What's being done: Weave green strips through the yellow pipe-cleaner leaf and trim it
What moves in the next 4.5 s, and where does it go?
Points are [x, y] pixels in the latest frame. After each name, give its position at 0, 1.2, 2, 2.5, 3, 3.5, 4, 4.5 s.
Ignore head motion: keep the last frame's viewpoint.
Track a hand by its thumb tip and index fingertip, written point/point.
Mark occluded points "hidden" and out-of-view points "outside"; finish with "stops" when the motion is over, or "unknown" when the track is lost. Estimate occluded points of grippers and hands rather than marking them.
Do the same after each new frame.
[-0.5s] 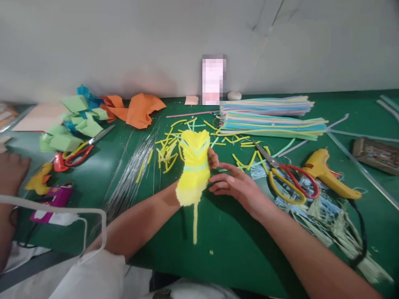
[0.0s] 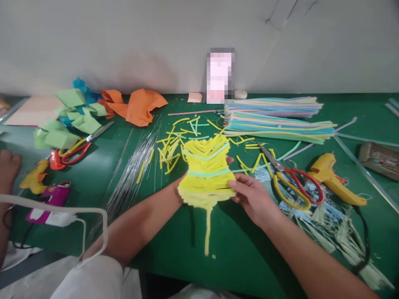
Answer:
yellow pipe-cleaner leaf: [207, 173] [235, 157] [240, 158] [239, 159] [240, 165] [237, 163] [238, 164] [240, 166]
left hand: [219, 158]/[228, 163] [224, 165]/[217, 150] [233, 175]/[227, 159] [231, 173]/[226, 156] [233, 182]/[239, 181] [228, 174]/[229, 177] [228, 173]/[231, 175] [231, 177]/[241, 176]
right hand: [228, 181]/[229, 182] [250, 174]/[248, 164] [237, 177]/[240, 163] [234, 177]/[238, 162] [233, 181]/[236, 164] [230, 182]/[230, 167] [230, 182]/[230, 171] [236, 178]/[234, 167]

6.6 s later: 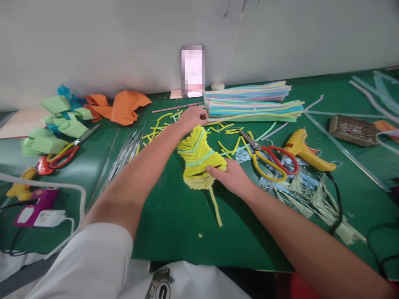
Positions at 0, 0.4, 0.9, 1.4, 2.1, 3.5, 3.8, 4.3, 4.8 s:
yellow pipe-cleaner leaf: [199, 159] [199, 159] [199, 160] [208, 146] [217, 142] [219, 140] stops
light green pipe cleaner: hidden [252, 116] [247, 110] [171, 48] [170, 138] [158, 130] [157, 128] [178, 145] [193, 151]
left hand: [206, 122]/[207, 121] [210, 117]/[209, 118] [202, 100]/[201, 103] [107, 89]/[119, 97] [110, 121]/[113, 126] [118, 117]/[135, 119] [190, 138]/[187, 130] [202, 149]/[202, 145] [188, 160]/[188, 161]
right hand: [206, 168]/[204, 166] [206, 168]/[204, 167] [207, 169]/[205, 167] [213, 158]/[211, 154] [221, 151]/[222, 149] [219, 152]/[220, 142] [219, 153]/[220, 142] [217, 154]/[218, 146] [220, 152]/[222, 145]

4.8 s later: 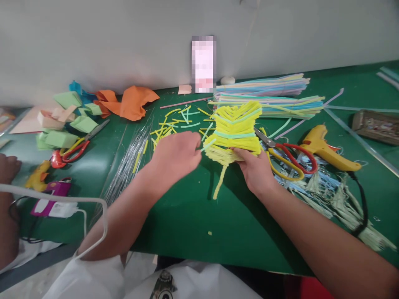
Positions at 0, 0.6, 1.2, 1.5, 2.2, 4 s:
yellow pipe-cleaner leaf: [233, 135] [235, 134] [236, 134] [239, 134] [231, 136] [215, 149]
light green pipe cleaner: [204, 147] [176, 150] [193, 146] [203, 146] [204, 151] [213, 162]
left hand: [199, 156]/[199, 156] [204, 145]/[204, 141] [210, 145]/[211, 149] [213, 146]/[212, 148] [215, 151]/[213, 155] [193, 150]/[196, 148]
right hand: [233, 148]/[234, 141] [232, 149]/[232, 142] [234, 149]/[235, 140] [234, 150]/[236, 141] [232, 153]/[236, 141] [224, 159]/[232, 141]

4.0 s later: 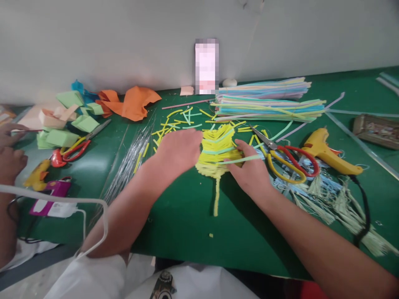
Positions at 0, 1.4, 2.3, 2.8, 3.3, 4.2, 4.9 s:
light green pipe cleaner: [215, 164] [216, 163] [226, 161] [233, 161] [234, 161] [223, 155] [213, 156]
left hand: [195, 151]/[198, 149] [172, 157]/[175, 156] [232, 155]/[228, 160] [231, 163]/[241, 154] [228, 163]/[240, 155] [229, 148]/[227, 155] [210, 138]/[211, 145]
right hand: [226, 160]/[234, 142] [235, 155]/[232, 153] [231, 159]/[230, 168] [232, 160]/[225, 167] [232, 161]/[229, 171] [209, 171]/[219, 171] [213, 167]/[218, 171]

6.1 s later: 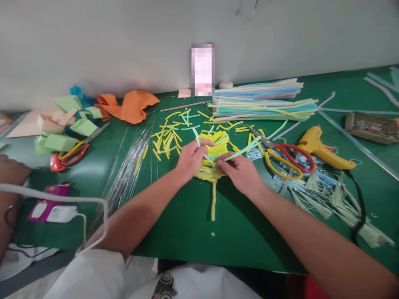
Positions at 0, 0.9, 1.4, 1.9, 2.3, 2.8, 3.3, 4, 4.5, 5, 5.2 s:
yellow pipe-cleaner leaf: [213, 154] [217, 148] [223, 142] [233, 136] [239, 132] [238, 131] [238, 131] [239, 131] [246, 129] stops
light green pipe cleaner: [227, 158] [238, 151] [237, 142] [248, 152] [250, 153] [250, 151] [249, 150] [251, 150] [256, 149] [262, 150] [263, 150]
left hand: [203, 150]/[213, 148] [196, 146]/[208, 145] [202, 148]/[211, 145] [207, 153]/[215, 149] [209, 148]/[206, 144] [208, 140]/[204, 146] [210, 143]/[209, 151] [211, 138]/[217, 145] [209, 146]/[204, 155] [212, 143]/[211, 145] [213, 145]/[211, 144]
right hand: [218, 162]/[217, 164] [237, 148]/[237, 153] [242, 144]/[245, 143] [234, 151]/[233, 136] [238, 149]/[241, 132] [236, 149]/[241, 130] [237, 148]/[238, 133] [238, 147]/[240, 130] [242, 146]/[245, 132] stops

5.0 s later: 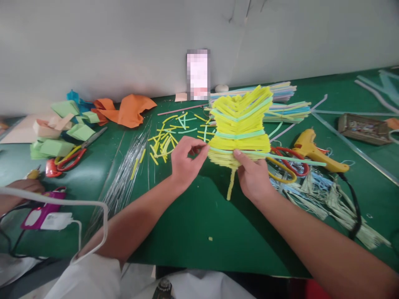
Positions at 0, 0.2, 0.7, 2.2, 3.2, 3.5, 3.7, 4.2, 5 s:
yellow pipe-cleaner leaf: [240, 133] [241, 133] [240, 133] [222, 131] [222, 131] [223, 133] [222, 132] stops
light green pipe cleaner: [257, 154] [258, 154] [259, 154] [243, 147] [243, 147] [245, 150] [245, 151] [245, 148] [242, 148]
right hand: [235, 150]/[239, 135] [236, 150]/[240, 134] [235, 150]/[240, 134] [250, 146]/[252, 143] [253, 145]/[254, 148] [254, 144]/[256, 151] [254, 147]/[256, 150] [246, 150]/[253, 149] [251, 148]/[252, 149]

